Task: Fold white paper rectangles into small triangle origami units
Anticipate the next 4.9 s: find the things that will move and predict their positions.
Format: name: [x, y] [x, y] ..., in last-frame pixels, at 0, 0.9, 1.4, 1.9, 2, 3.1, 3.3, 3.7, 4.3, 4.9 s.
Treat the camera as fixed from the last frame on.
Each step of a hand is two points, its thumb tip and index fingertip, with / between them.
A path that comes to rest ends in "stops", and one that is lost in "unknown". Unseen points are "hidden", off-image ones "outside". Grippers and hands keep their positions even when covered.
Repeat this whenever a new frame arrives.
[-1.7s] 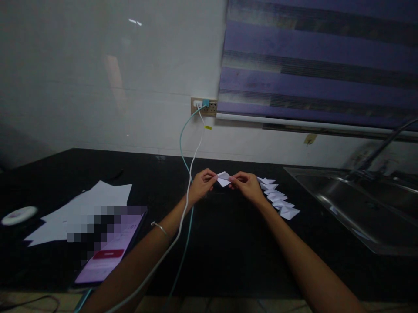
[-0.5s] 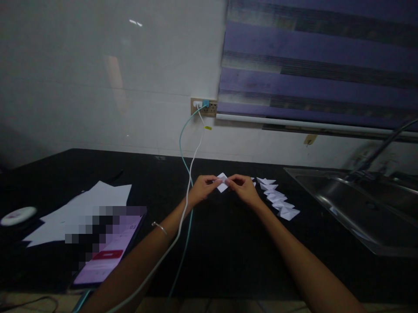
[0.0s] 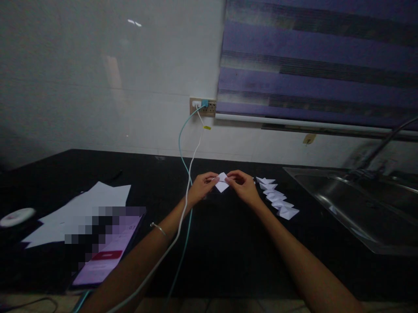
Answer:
left hand: [220, 179]/[222, 179] [222, 181]/[223, 182] [224, 182]/[225, 187] [221, 180]/[222, 189] [220, 180]/[220, 189] [220, 180]/[221, 177] [222, 182]/[224, 184] [220, 180]/[225, 177] [218, 179]/[223, 175] [224, 183]/[224, 191]

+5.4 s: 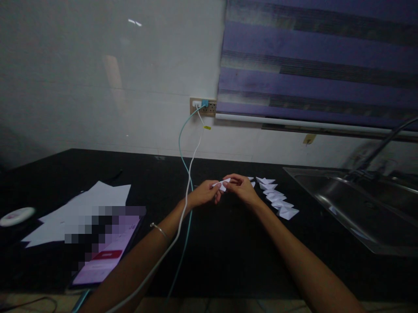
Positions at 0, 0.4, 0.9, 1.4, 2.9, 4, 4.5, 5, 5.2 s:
left hand: [224, 184]/[223, 194] [224, 185]/[222, 195] [223, 184]/[220, 196] [221, 182]/[214, 195] [223, 183]/[224, 178] [220, 184]/[220, 181] [219, 177]/[224, 182] [223, 181]/[227, 186] [224, 182]/[227, 188]

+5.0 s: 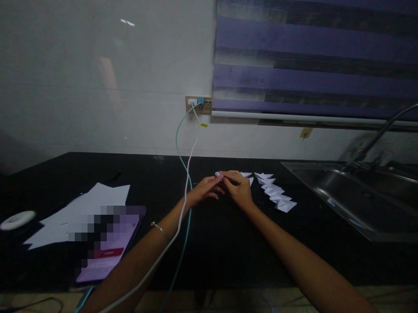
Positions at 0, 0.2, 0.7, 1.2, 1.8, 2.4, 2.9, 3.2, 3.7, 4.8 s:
white origami paper boat: [219, 176] [218, 176] [216, 185] [221, 184] [221, 177] [219, 171] [217, 174] [216, 174] [218, 174] [218, 179]
left hand: [221, 177]/[225, 182] [222, 178]/[226, 184] [223, 191]/[218, 197] [222, 181]/[224, 189] [218, 174]/[221, 179] [217, 171]/[218, 171] [219, 171]/[218, 181] [216, 171]/[214, 183] [216, 171]/[217, 177] [214, 170]/[213, 188]
right hand: [224, 178]/[219, 173] [225, 178]/[219, 173] [219, 183]/[217, 183] [223, 179]/[221, 180] [226, 174]/[224, 173] [228, 172]/[228, 174] [226, 174]/[225, 175] [224, 174]/[223, 177] [221, 177]/[221, 178] [220, 182]/[219, 185]

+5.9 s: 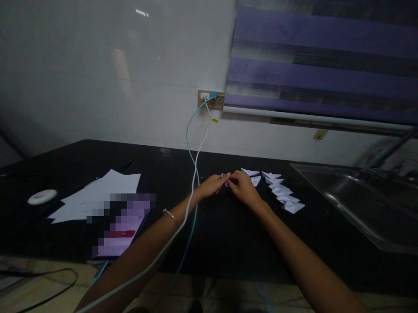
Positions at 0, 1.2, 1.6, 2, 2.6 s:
white origami paper boat: [226, 180] [251, 182] [252, 185] [253, 187] [255, 186]
right hand: [228, 181]/[225, 182] [259, 187]/[253, 185] [260, 187]/[253, 185] [260, 187]/[254, 186] [258, 181]/[255, 178]

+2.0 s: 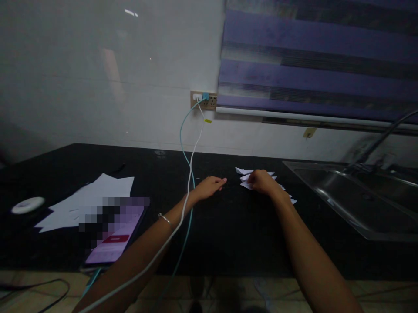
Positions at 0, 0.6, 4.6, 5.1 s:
right hand: [254, 185]/[249, 184] [252, 179]/[249, 176] [220, 181]/[229, 192] [219, 181]/[229, 193]

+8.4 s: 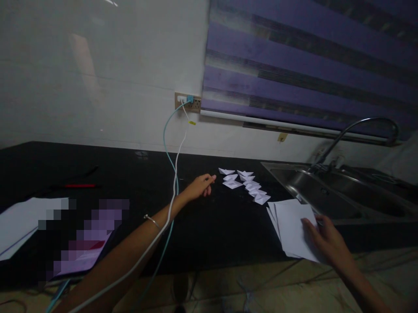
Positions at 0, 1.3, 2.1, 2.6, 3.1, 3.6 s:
single white paper rectangle: hidden hidden [213, 175] [218, 186] [214, 172] [212, 171]
left hand: [215, 177]/[214, 184] [215, 177]/[215, 191] [195, 159]/[213, 165] [211, 173]/[224, 184] [211, 175]/[216, 171] [214, 176]/[216, 169]

